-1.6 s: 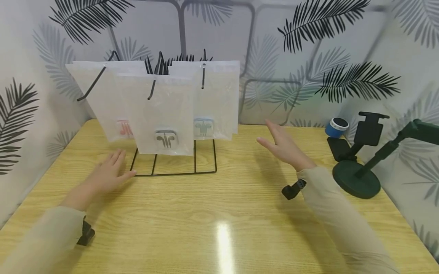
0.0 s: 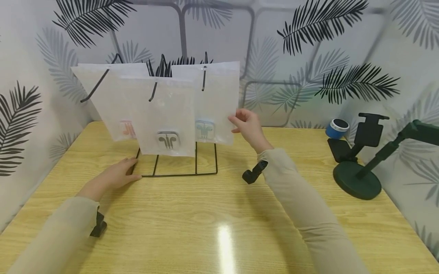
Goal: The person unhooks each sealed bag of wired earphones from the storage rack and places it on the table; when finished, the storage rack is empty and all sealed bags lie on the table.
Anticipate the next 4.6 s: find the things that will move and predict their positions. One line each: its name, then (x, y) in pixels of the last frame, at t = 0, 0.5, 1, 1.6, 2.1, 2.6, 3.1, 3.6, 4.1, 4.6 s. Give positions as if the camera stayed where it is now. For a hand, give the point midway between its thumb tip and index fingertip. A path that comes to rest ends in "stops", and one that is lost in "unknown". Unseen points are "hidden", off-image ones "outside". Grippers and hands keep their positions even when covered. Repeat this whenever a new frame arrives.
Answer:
sealed bag of blue earphones: (206, 106) (208, 110) (210, 115) (215, 122) (217, 128) (228, 134) (264, 133) (281, 134) (263, 140) (251, 148)
right hand: (229, 119) (231, 120) (233, 125) (238, 134) (241, 138) (256, 140) (287, 141) (298, 137) (279, 139) (267, 147)

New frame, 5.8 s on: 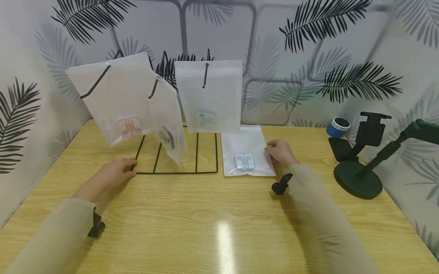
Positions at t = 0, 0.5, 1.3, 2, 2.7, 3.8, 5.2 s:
sealed bag of teal earphones: (210, 97) (210, 97) (210, 96) (213, 98) (215, 105) (217, 126) (266, 137)
right hand: (264, 145) (261, 121) (235, 100) (232, 104) (234, 111) (240, 132) (294, 140)

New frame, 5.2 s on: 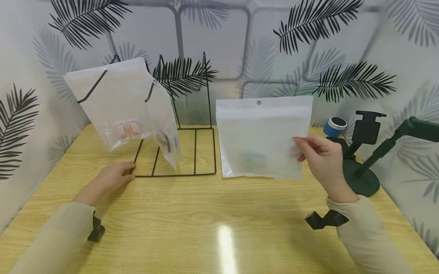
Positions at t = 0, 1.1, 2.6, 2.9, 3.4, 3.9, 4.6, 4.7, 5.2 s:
sealed bag of teal earphones: (262, 138) (309, 141) (293, 151) (293, 151) stops
right hand: (290, 140) (324, 133) (306, 146) (305, 144) (296, 128) (267, 120) (202, 139) (195, 142) (179, 146)

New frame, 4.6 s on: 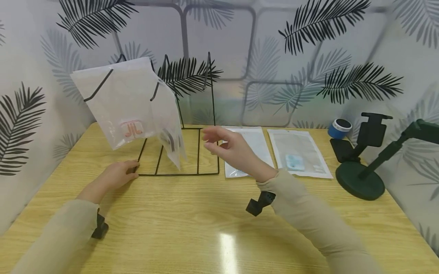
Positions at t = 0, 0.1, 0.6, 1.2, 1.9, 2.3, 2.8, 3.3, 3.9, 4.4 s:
sealed bag of black earphones: (167, 122) (167, 122) (167, 122) (163, 117) (167, 118) (169, 119) (166, 131) (163, 144) (198, 157) (243, 158)
right hand: (206, 138) (199, 142) (183, 145) (187, 130) (195, 124) (197, 123) (198, 131) (201, 140) (230, 150) (268, 155)

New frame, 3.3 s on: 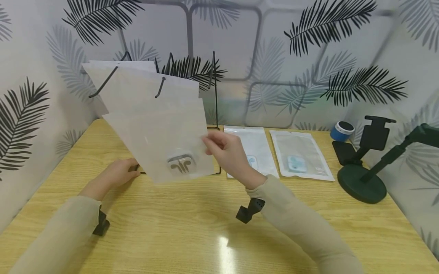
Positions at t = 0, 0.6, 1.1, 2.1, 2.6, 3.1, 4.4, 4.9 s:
sealed bag of black earphones: (167, 142) (201, 156) (247, 158) (307, 195) (319, 208) (327, 227) (340, 220) (340, 220)
right hand: (205, 140) (233, 150) (272, 155) (322, 182) (333, 195) (337, 210) (343, 205) (327, 173)

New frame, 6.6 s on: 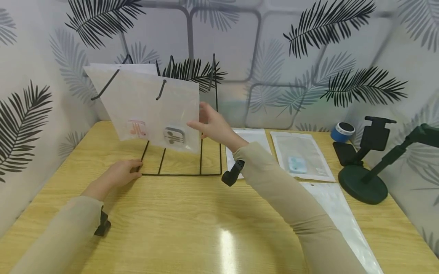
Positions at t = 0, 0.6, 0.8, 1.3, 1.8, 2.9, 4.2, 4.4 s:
sealed bag of black earphones: (168, 114) (169, 114) (171, 117) (173, 121) (172, 134) (205, 159) (261, 200) (261, 210)
right hand: (195, 114) (194, 116) (196, 115) (197, 117) (197, 131) (229, 152) (278, 185) (278, 188)

